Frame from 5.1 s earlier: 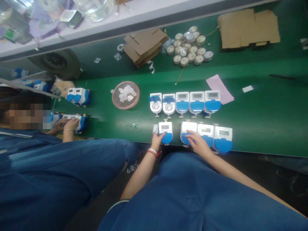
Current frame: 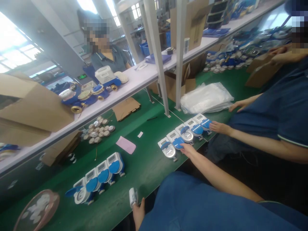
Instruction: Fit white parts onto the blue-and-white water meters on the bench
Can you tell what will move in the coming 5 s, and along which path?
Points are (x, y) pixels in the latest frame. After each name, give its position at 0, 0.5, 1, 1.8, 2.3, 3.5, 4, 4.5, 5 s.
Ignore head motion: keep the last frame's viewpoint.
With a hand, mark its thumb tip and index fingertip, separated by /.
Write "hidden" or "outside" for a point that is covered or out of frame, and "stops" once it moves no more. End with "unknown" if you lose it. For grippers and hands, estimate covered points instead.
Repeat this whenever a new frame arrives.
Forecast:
small white label strip: hidden hidden (126, 217) outside outside (78, 205) (86, 215) (85, 216) (84, 214)
right hand: (181, 144)/(181, 145) (174, 139)/(175, 137) (172, 151)/(171, 149) outside outside/(76, 227) (108, 192)/(108, 188) (89, 212)/(94, 210) (88, 215)/(93, 213) (92, 198)/(96, 197)

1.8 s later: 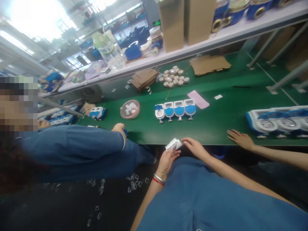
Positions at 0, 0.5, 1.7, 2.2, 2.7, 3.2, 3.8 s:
small white label strip: (173, 145) (180, 126) (192, 106) (182, 119) (181, 119) (177, 119) (166, 124)
left hand: (173, 150)/(176, 146) (181, 130)/(183, 131) unknown
right hand: (185, 143)/(182, 142) (186, 120)/(184, 119) (228, 108)/(224, 107) (188, 118)/(186, 120) (187, 119)/(185, 121) (185, 113)/(184, 115) (168, 104)/(167, 101)

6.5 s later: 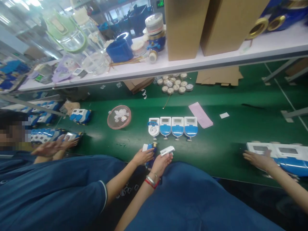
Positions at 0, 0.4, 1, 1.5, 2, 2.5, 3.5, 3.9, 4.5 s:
small white label strip: (167, 151) (173, 157) (169, 166) (166, 167) (159, 169) (151, 170) (138, 173) stops
left hand: (155, 149)/(160, 149) (175, 161)/(178, 159) (174, 171)/(178, 171) (171, 171)/(175, 172) (166, 171)/(169, 169) (160, 172)/(162, 169) (140, 177)/(142, 173) stops

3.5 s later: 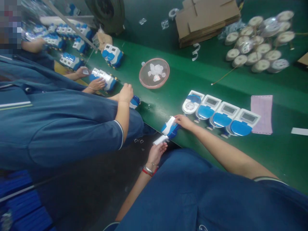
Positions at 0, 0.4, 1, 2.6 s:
small white label strip: (160, 140) (160, 138) (160, 139) (171, 128)
blue-and-white water meter: (170, 128) (171, 127) (170, 127) (221, 159)
left hand: (162, 144)/(164, 142) (162, 142)/(164, 140) (163, 143)/(164, 141) (178, 131)/(176, 129)
right hand: (176, 121)/(175, 123) (176, 121)/(175, 122) (176, 122)/(175, 123) (227, 160)/(228, 150)

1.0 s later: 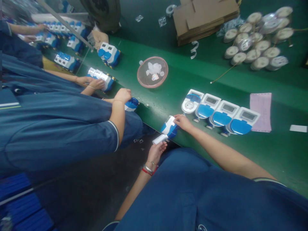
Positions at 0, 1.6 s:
small white label strip: (159, 139) (171, 128)
blue-and-white water meter: (170, 127) (221, 158)
left hand: (162, 143)/(164, 141) (177, 131)/(175, 129)
right hand: (175, 121)/(174, 122) (227, 159)/(228, 149)

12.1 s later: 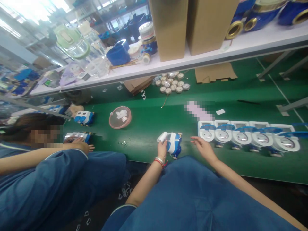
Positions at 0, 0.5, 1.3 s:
small white label strip: (162, 137) (173, 142) (172, 143)
blue-and-white water meter: (174, 144) (174, 138) (174, 138)
left hand: (170, 140)/(169, 137) (175, 147)/(179, 146) (174, 146)/(177, 145)
right hand: (196, 142)/(192, 138) (182, 143)/(179, 140) (181, 144)/(178, 142)

